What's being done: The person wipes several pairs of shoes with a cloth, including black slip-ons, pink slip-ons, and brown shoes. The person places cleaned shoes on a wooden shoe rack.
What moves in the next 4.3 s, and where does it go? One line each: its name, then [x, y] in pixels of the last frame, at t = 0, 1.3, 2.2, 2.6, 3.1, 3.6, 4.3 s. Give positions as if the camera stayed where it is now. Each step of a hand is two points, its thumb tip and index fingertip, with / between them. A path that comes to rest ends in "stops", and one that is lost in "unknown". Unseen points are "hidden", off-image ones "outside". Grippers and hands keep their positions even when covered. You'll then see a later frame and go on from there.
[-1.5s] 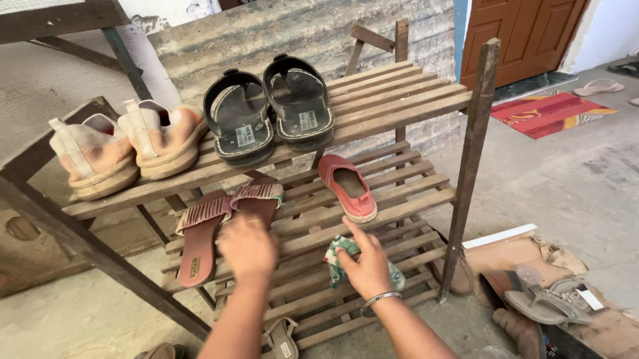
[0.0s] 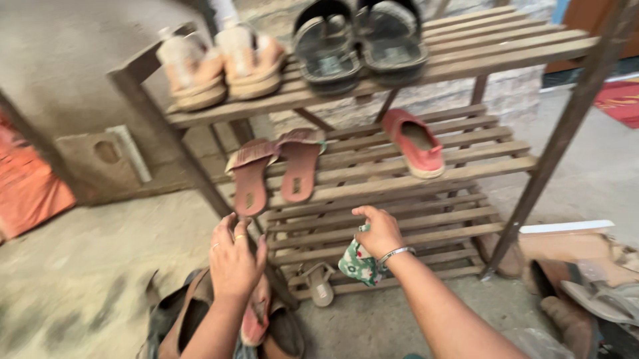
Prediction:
green floral cloth: [359, 263] [266, 301] [265, 299] [200, 277] [255, 277] [115, 208] [145, 262]
pink slip-on shoe: [256, 311] [260, 303] [212, 331] [183, 316] [178, 311] [164, 307] [172, 308]
left hand: [262, 238]/[244, 220] [259, 324]/[262, 330] [188, 337]/[186, 332] [168, 327]/[175, 310] [155, 321]/[160, 313] [155, 315]/[155, 305] [158, 313]/[158, 312]
right hand: [357, 236]/[355, 212] [272, 294]/[280, 276] [282, 278]/[266, 279] [206, 270]/[204, 251] [248, 271]/[245, 266] [172, 270]/[167, 260] [195, 273]/[192, 262]

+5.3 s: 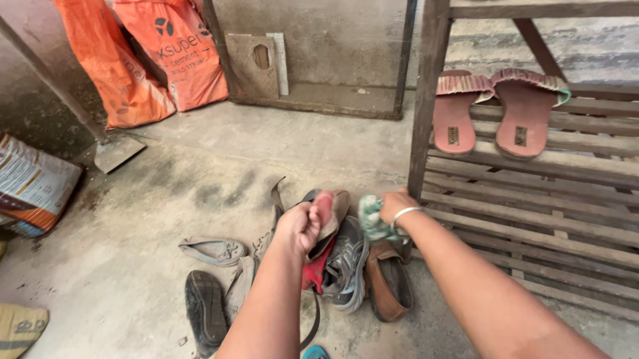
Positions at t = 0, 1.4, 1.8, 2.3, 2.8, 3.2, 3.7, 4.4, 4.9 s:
green floral cloth: [375, 218] [366, 141] [396, 288] [360, 130] [378, 256] [382, 276] [380, 272] [431, 240] [345, 214]
pink slip-on shoe: [321, 211] [337, 234] [335, 221] [329, 217] [340, 213] [351, 205] [338, 217] [353, 237] [352, 246]
left hand: [311, 203]/[315, 202] [325, 201]/[325, 210] [311, 195]/[317, 197] [314, 194]/[318, 195] [314, 188]/[320, 189] [329, 185]/[334, 186] [304, 189]/[311, 190] [331, 221]/[310, 224] [316, 220]/[300, 230]
right hand: [379, 218]/[379, 210] [376, 148]/[388, 135] [381, 248]/[374, 220] [363, 190]/[364, 167] [388, 242]/[380, 232] [373, 251]/[354, 215] [370, 244]/[359, 230] [378, 231]/[371, 230] [365, 202]/[357, 193]

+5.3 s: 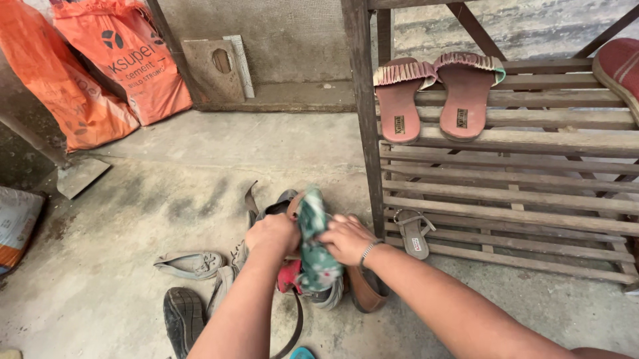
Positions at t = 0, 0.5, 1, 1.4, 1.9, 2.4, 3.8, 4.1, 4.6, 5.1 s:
green floral cloth: [316, 244] [341, 212] [323, 197] [361, 203] [341, 228] [322, 265] [309, 159] [341, 227] [298, 107] [336, 183]
pink slip-on shoe: [326, 237] [328, 228] [337, 203] [337, 222] [325, 212] [345, 272] [286, 223] [291, 235] [287, 213] [271, 220]
left hand: [290, 231]/[285, 232] [319, 226]/[313, 225] [306, 217]/[299, 224] [331, 228]/[325, 228] [325, 215]/[314, 225] [310, 219]/[294, 228] [252, 214]/[246, 229] [256, 218]/[247, 232] [262, 222]/[264, 230] [262, 221]/[262, 230]
right hand: [331, 245]/[316, 241] [347, 232]/[351, 227] [327, 229]/[320, 224] [353, 231]/[360, 224] [342, 201]/[338, 207] [330, 250]/[324, 252] [333, 174]/[319, 152] [343, 221]/[341, 214] [327, 152]/[323, 125] [346, 182]/[344, 167]

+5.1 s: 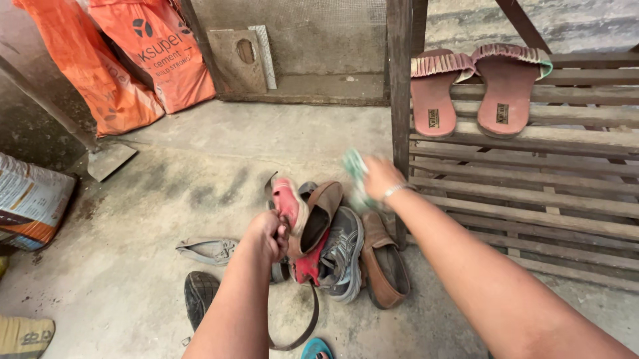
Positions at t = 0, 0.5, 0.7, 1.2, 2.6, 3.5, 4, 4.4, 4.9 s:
green floral cloth: [355, 176] [366, 244] [328, 167] [335, 219] [348, 204] [369, 217] [373, 208] [345, 198] [332, 211]
pink slip-on shoe: [289, 209] [283, 221] [293, 219] [292, 212] [348, 235] [356, 216] [362, 200] [354, 200] [360, 201]
left hand: [279, 210]/[280, 218] [275, 216]/[276, 218] [285, 211]/[281, 212] [285, 206]/[283, 209] [337, 219]/[324, 230] [347, 221]/[335, 226] [354, 216]/[339, 224] [329, 198]/[321, 212] [319, 201]/[312, 217]
right hand: [367, 175]/[365, 160] [357, 223]/[346, 216] [347, 177]/[348, 161] [349, 218]/[346, 206] [356, 190]/[361, 201] [360, 233]/[364, 232] [369, 226]/[375, 217] [340, 223]/[333, 210] [335, 233]/[330, 221]

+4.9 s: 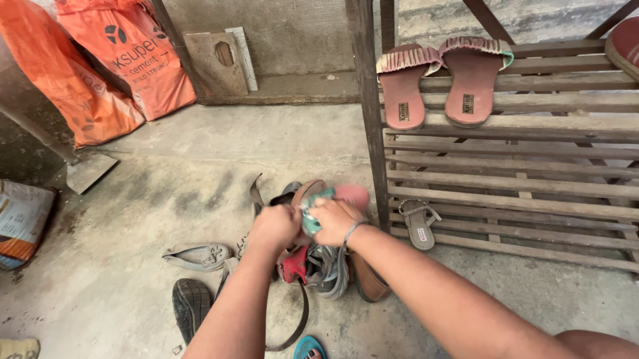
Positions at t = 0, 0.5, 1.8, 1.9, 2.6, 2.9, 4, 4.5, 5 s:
green floral cloth: [315, 211] [334, 181] [322, 209] [324, 209] [372, 193] [300, 207] hidden [311, 209] [352, 191]
pink slip-on shoe: [341, 200] [313, 215] [340, 256] [344, 252] [307, 237] [331, 230] [318, 204] [312, 194] [279, 239]
left hand: [300, 203]/[295, 219] [294, 198]/[290, 218] [308, 220]/[299, 228] [309, 220]/[301, 229] [286, 215]/[277, 229] [287, 217]/[279, 227] [323, 210]/[308, 218] [295, 197]/[288, 215] [258, 211]/[257, 234]
right hand: [318, 234]/[313, 222] [345, 192]/[344, 181] [336, 223]/[340, 216] [339, 225]/[342, 218] [354, 192]/[357, 190] [309, 228]/[310, 214] [316, 211]/[308, 208] [315, 207]/[303, 197] [345, 195]/[346, 196]

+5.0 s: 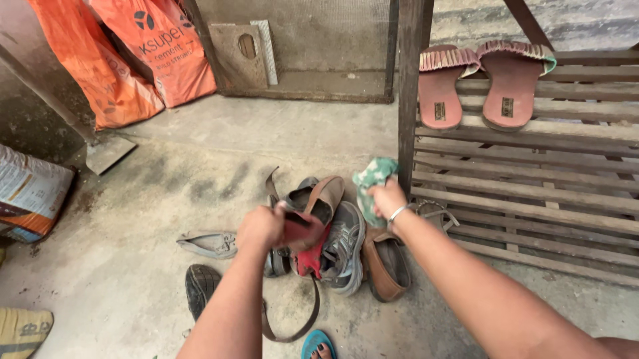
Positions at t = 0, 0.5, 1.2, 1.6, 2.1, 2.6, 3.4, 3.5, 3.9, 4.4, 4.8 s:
green floral cloth: [373, 187] [323, 241] [332, 236] [333, 161] [329, 173] [336, 189] [359, 183] [354, 168] [362, 192] [381, 181] [353, 183]
pink slip-on shoe: [298, 228] [318, 203] [316, 209] [314, 223] [314, 228] [312, 210] [315, 205] [319, 207] [318, 202] [333, 180] [328, 174]
left hand: [279, 199]/[276, 222] [303, 186]/[298, 199] [313, 192]/[317, 202] [302, 192]/[308, 208] [305, 195]/[306, 206] [307, 182]/[309, 182] [301, 183]/[313, 183] [307, 182]/[313, 181] [293, 176]/[295, 173] [287, 170]/[295, 171] [301, 176]/[312, 182]
right hand: [367, 191]/[367, 192] [343, 182]/[316, 216] [322, 200]/[325, 215] [325, 187]/[330, 170] [336, 202]/[335, 189] [344, 200]/[341, 194] [359, 183]/[357, 179] [349, 190]/[350, 183] [373, 182]/[360, 187] [391, 169]/[370, 173] [358, 177]/[338, 185]

